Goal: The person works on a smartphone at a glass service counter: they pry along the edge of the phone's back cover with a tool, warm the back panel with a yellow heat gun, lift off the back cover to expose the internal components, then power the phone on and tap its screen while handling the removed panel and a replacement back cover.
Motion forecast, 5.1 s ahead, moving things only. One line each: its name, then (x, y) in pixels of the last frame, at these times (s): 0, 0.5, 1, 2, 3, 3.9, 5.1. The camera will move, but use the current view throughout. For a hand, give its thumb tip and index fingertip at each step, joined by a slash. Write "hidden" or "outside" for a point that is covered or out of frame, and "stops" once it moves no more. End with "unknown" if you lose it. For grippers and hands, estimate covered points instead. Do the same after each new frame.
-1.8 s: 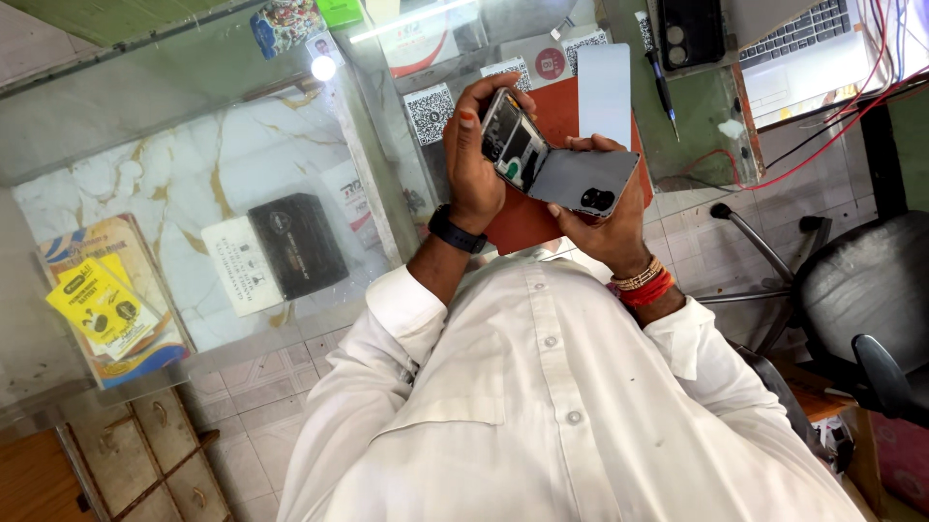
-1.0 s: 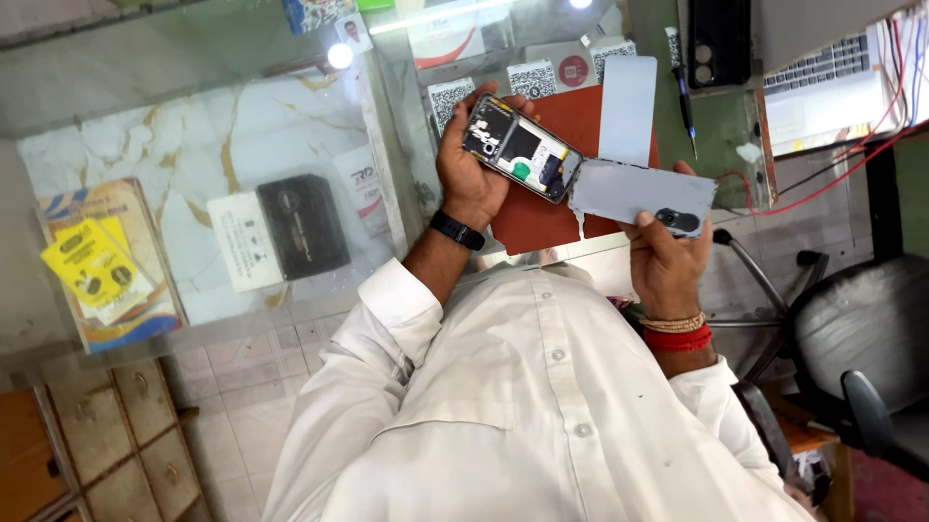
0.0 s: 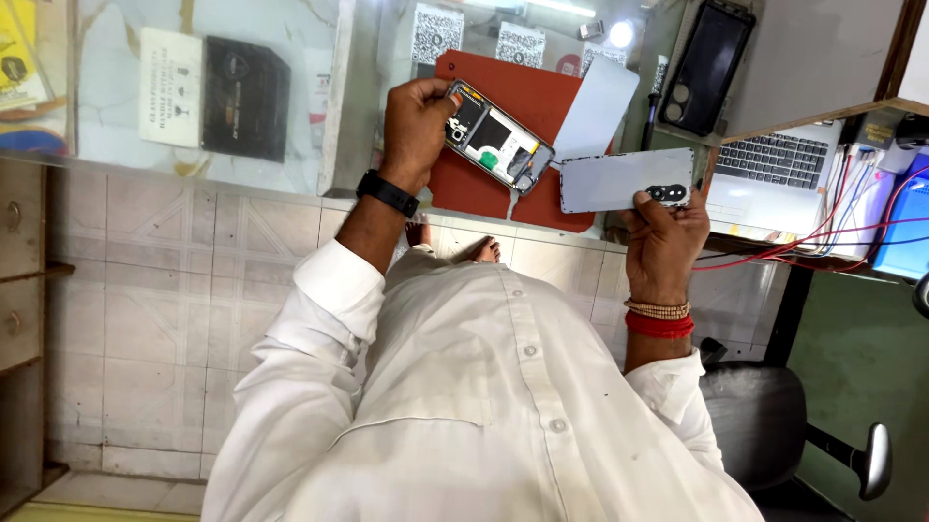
lavender-gray phone back cover with camera lenses: (626, 180) (702, 201) (499, 130) (368, 115) (298, 90) stops
left hand: (459, 99)/(465, 92) (463, 101)/(455, 98) (420, 134)/(428, 123) (245, 97)/(233, 118) (307, 221)/(370, 220) (270, 236)/(417, 218) (358, 213)/(347, 176)
right hand: (643, 191)/(662, 176) (715, 217)/(745, 198) (526, 144)/(572, 110) (350, 133)/(393, 81) (651, 169)/(661, 167) (672, 120)/(683, 126) (473, 204)/(522, 143)

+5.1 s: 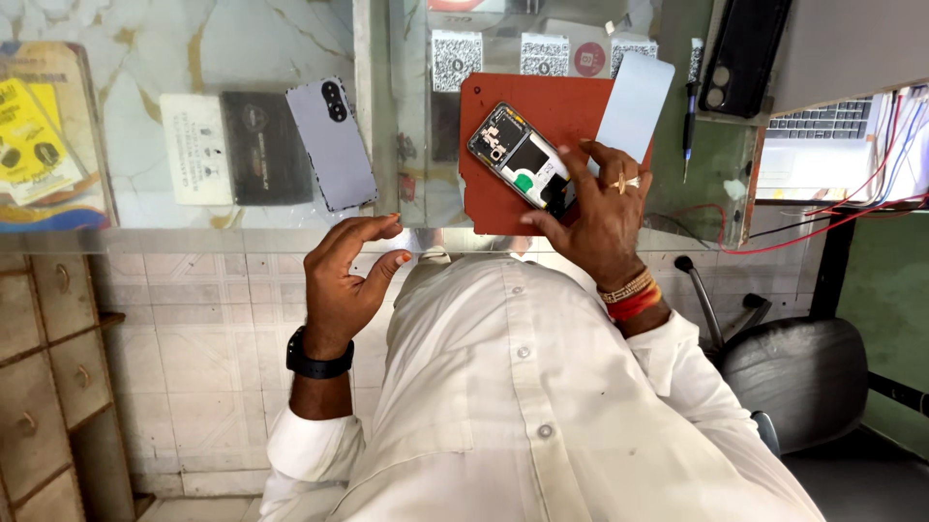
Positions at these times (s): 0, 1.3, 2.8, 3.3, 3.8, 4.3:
smartphone in orange Starbucks case: hidden outside (618, 49) (626, 34) (628, 28) (630, 16)
left hand: (409, 252)/(393, 217) (478, 211)/(479, 186) (510, 167)/(508, 133) (445, 174)/(438, 153) (393, 191)/(383, 179) (389, 189)/(378, 177)
right hand: (517, 218)/(561, 150) (560, 36)/outside (698, 72)/(594, 57) (696, 69)/(597, 42) (696, 59)/(600, 31) (698, 42)/(603, 23)

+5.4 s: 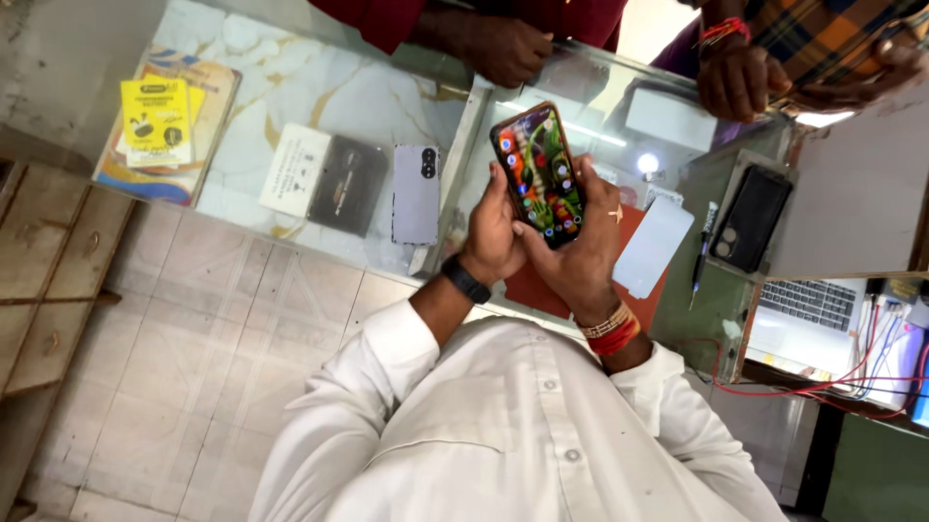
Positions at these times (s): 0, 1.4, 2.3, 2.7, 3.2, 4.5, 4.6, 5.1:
smartphone in orange Starbucks case: (540, 175) (503, 175) (501, 165) (507, 171) (510, 175) (507, 171) stops
left hand: (492, 161)/(559, 151) (466, 150)/(502, 145) (464, 141)/(500, 142) (470, 147)/(507, 146) (473, 151)/(507, 154) (469, 148)/(506, 152) stops
right hand: (518, 226)/(588, 159) (486, 227)/(520, 179) (500, 214)/(532, 166) (498, 192)/(536, 129) (491, 193)/(516, 133) (525, 227)/(539, 226) (528, 227)/(542, 221) (540, 215)/(541, 217)

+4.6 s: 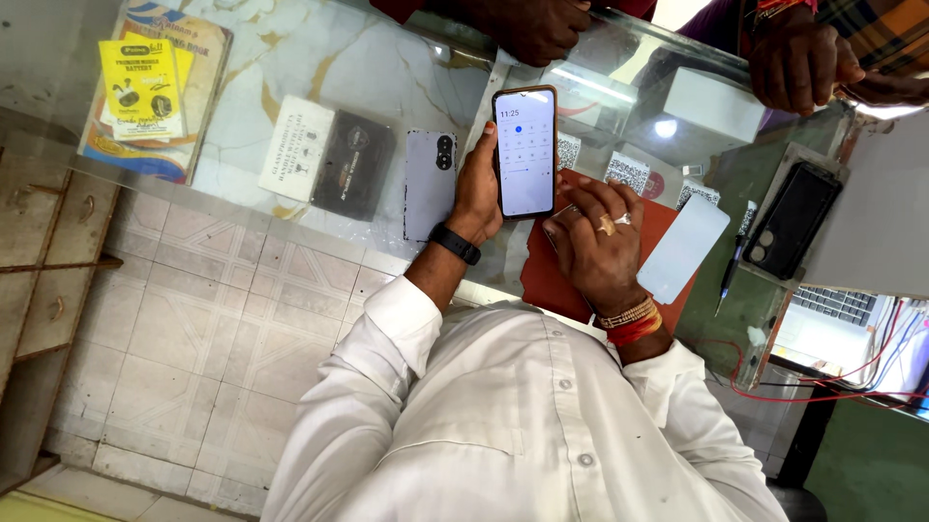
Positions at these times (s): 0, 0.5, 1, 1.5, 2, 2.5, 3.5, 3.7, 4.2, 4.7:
right hand: (548, 220)/(564, 216) (563, 210)/(564, 213) (581, 208)/(587, 210) (607, 226)/(596, 215) (552, 242)/(573, 217) (522, 271)/(524, 213) (547, 239)/(571, 172) (534, 253)/(548, 198) (524, 260)/(539, 201) (561, 247)/(600, 186)

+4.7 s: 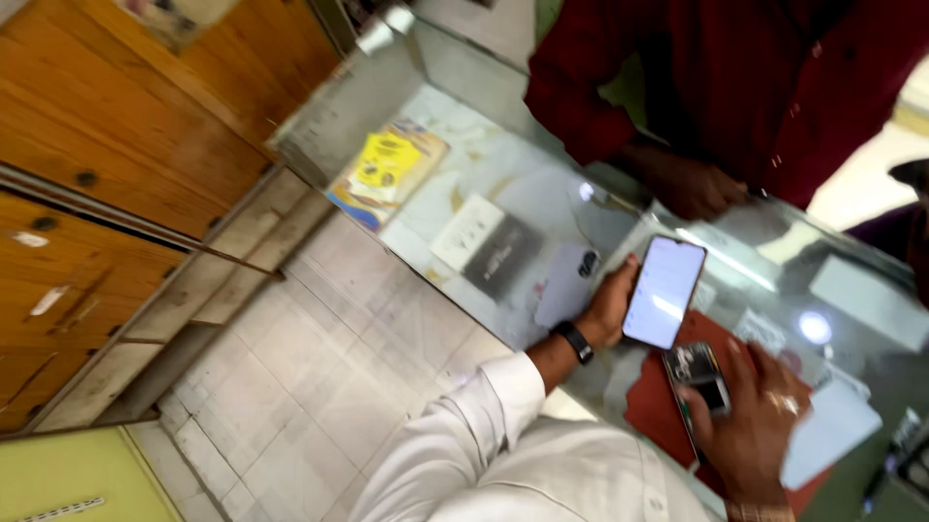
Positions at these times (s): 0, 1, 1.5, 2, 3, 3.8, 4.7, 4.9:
smartphone in orange Starbucks case: (663, 291) (654, 284) (653, 285) (658, 287) (608, 252) (639, 268) (653, 260) (652, 260)
left hand: (631, 254)/(664, 264) (618, 251)/(656, 262) (618, 255)/(650, 266) (628, 252)/(662, 260) (577, 234)/(667, 256) (658, 269)/(639, 255) (655, 284)/(644, 234) (652, 284)/(642, 235)
right hand: (676, 389)/(730, 344) (660, 437)/(753, 400) (663, 434)/(758, 403) (666, 419)/(746, 394) (653, 416)/(740, 405) (676, 414)/(745, 401) (687, 414)/(760, 398) (686, 414)/(759, 402)

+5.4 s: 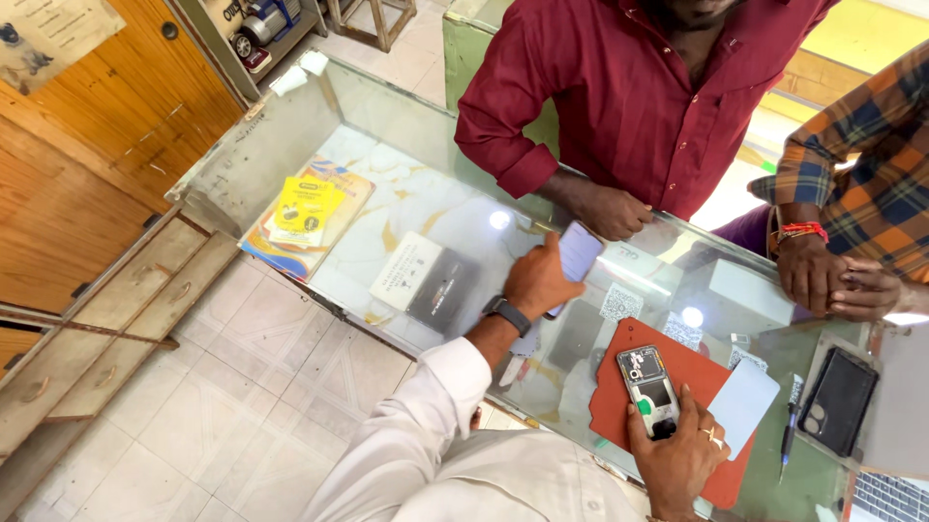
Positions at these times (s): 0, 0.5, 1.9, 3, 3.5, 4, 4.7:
smartphone in orange Starbucks case: (569, 265) (498, 247) (473, 233) (521, 249) (544, 274) (515, 248) (503, 214)
left hand: (578, 285)/(552, 238) (512, 262)/(481, 232) (486, 249)/(459, 218) (538, 257)/(505, 235) (559, 282)/(529, 255) (528, 258)/(500, 229) (462, 206)/(550, 199)
right hand: (633, 411)/(685, 388) (634, 410)/(688, 389) (641, 416)/(694, 397) (620, 394)/(678, 386) stops

